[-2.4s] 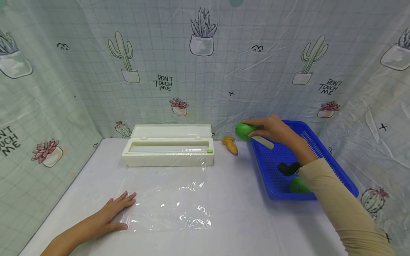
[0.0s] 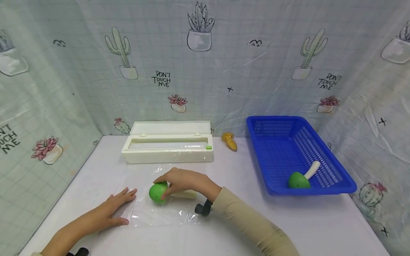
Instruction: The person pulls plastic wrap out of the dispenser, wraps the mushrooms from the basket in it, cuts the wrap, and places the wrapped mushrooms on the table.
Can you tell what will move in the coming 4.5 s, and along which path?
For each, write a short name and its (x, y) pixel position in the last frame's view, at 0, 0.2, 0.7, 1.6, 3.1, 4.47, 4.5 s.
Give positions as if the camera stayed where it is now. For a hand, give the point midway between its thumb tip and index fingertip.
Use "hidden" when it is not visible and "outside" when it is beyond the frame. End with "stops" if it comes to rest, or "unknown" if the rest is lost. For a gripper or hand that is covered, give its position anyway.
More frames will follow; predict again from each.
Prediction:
green-capped toy mushroom: (167, 193) (168, 193) (161, 199) (161, 199) (165, 205) (173, 166) (173, 166)
clear plastic wrap sheet: (169, 201) (169, 201) (169, 201) (161, 192) (160, 182) (163, 186) (163, 186)
left hand: (131, 209) (131, 209) (126, 207) (125, 217) (124, 222) (125, 218) (126, 219)
right hand: (156, 194) (157, 191) (183, 206) (203, 219) (158, 202) (195, 200) (195, 199)

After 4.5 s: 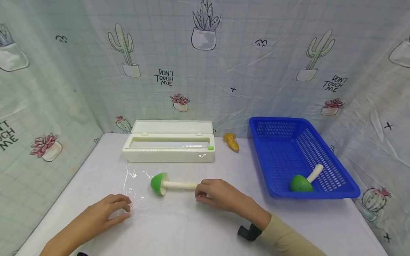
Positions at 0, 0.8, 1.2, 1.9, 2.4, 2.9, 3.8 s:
clear plastic wrap sheet: (165, 188) (171, 168) (175, 163) (174, 165) (176, 168) (177, 167) (173, 166)
left hand: (126, 219) (135, 172) (144, 156) (147, 164) (149, 167) (149, 165) (136, 153)
right hand: (196, 200) (200, 162) (205, 156) (203, 165) (198, 168) (202, 167) (208, 149)

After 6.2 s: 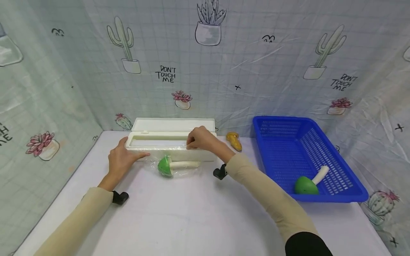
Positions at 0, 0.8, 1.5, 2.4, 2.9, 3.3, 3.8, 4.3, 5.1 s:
green-capped toy mushroom: (175, 165) (175, 165) (175, 165) (175, 165) (175, 165) (171, 174) (170, 173) (173, 178) (185, 171)
clear plastic wrap sheet: (177, 166) (177, 166) (177, 166) (177, 166) (174, 167) (170, 168) (169, 172) (173, 175) (184, 171)
left hand: (135, 147) (133, 147) (134, 147) (140, 149) (152, 153) (152, 155) (156, 160) (173, 163) (174, 178)

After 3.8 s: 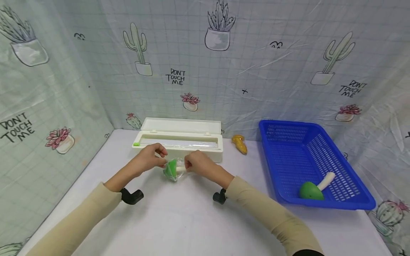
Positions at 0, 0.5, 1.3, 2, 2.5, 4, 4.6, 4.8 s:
green-capped toy mushroom: (177, 169) (180, 173) (191, 168) (186, 169) (181, 172) stops
clear plastic wrap sheet: (176, 169) (180, 172) (190, 169) (185, 168) (181, 171) stops
left hand: (164, 159) (180, 162) (180, 176) (181, 167) (179, 163) (179, 167) (171, 162) (169, 170)
right hand: (186, 170) (187, 170) (192, 160) (185, 170) (184, 176) (187, 182) (187, 176) (186, 177)

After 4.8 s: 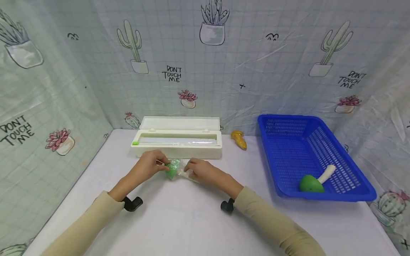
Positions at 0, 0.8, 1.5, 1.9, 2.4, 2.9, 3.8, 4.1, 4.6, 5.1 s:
green-capped toy mushroom: (179, 171) (177, 175) (181, 173) (182, 172) (184, 165) (183, 165) (185, 174) (193, 175) (205, 179) (211, 176)
clear plastic wrap sheet: (179, 170) (177, 175) (181, 172) (182, 170) (184, 164) (184, 164) (188, 174) (196, 175) (208, 180) (214, 176)
left hand: (168, 168) (171, 175) (175, 162) (173, 166) (175, 157) (175, 163) (177, 174) (185, 176) (197, 179) (203, 176)
right hand: (185, 174) (182, 176) (191, 172) (197, 175) (197, 174) (198, 170) (205, 172) (214, 174) (225, 180) (231, 179)

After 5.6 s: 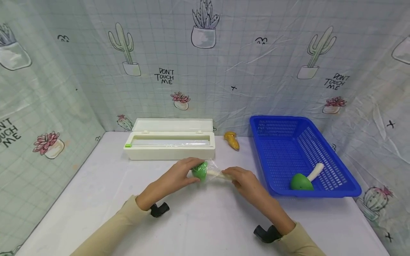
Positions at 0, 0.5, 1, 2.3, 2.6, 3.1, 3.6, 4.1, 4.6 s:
green-capped toy mushroom: (208, 172) (214, 162) (217, 154) (232, 145) (232, 151) (228, 149) (223, 151) stops
clear plastic wrap sheet: (211, 171) (216, 161) (220, 154) (232, 144) (232, 151) (229, 149) (226, 150) (224, 152) (224, 152)
left hand: (201, 172) (207, 162) (213, 154) (227, 140) (228, 146) (222, 135) (184, 132) (170, 141) (172, 142)
right hand: (227, 178) (231, 169) (232, 163) (239, 155) (239, 161) (229, 156) (213, 142) (196, 140) (192, 142)

